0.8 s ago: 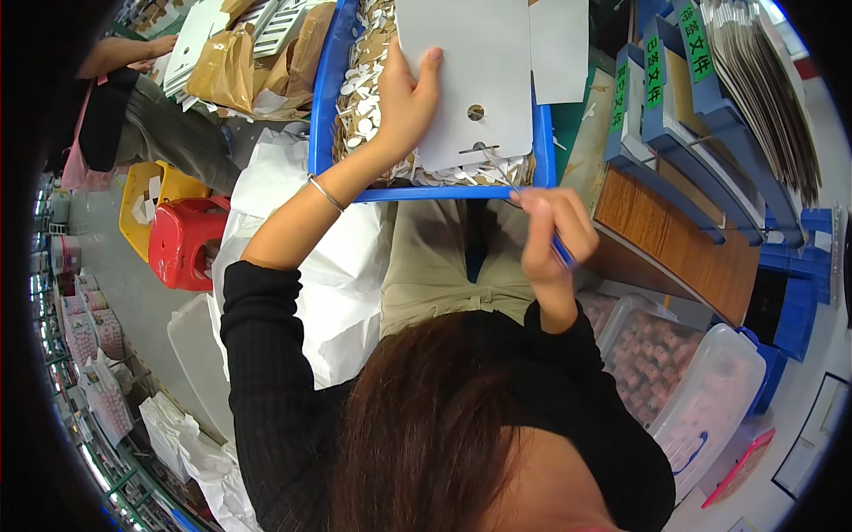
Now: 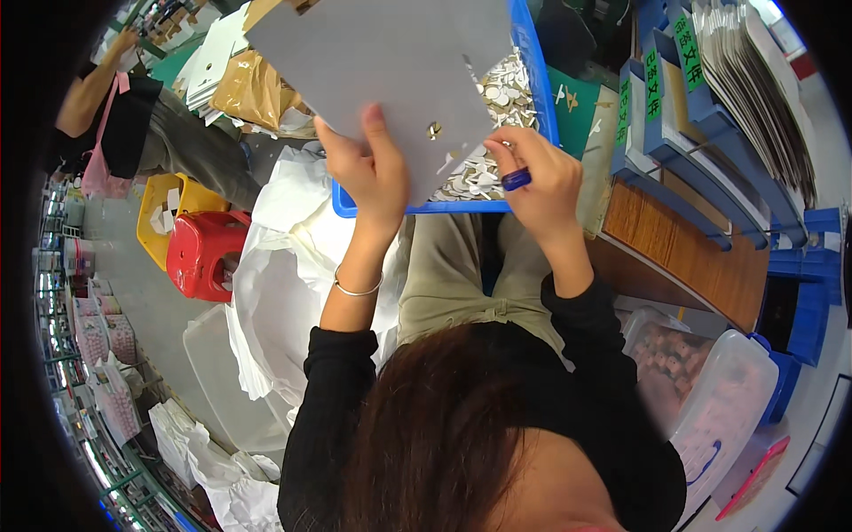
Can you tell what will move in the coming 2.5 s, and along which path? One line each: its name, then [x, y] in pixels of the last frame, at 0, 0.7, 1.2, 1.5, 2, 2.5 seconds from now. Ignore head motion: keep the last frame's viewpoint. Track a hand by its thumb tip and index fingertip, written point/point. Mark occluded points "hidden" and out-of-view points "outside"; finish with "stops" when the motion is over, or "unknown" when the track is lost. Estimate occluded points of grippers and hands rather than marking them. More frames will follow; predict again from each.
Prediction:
white die-cut cardboard sheet: [393, 73] outside hidden [763, 63] [759, 64] [761, 71]
blue-handled poking tool: [515, 176] [492, 233] [482, 221] [478, 215] [469, 202] [469, 202]
left hand: [374, 107]/[351, 93] [284, 71]/[234, 74] unknown
right hand: [491, 152]/[488, 138] [487, 205]/[497, 211] [481, 211]/[493, 212] [447, 174]/[444, 159] [836, 237]/[827, 213] [810, 139]/[784, 145]

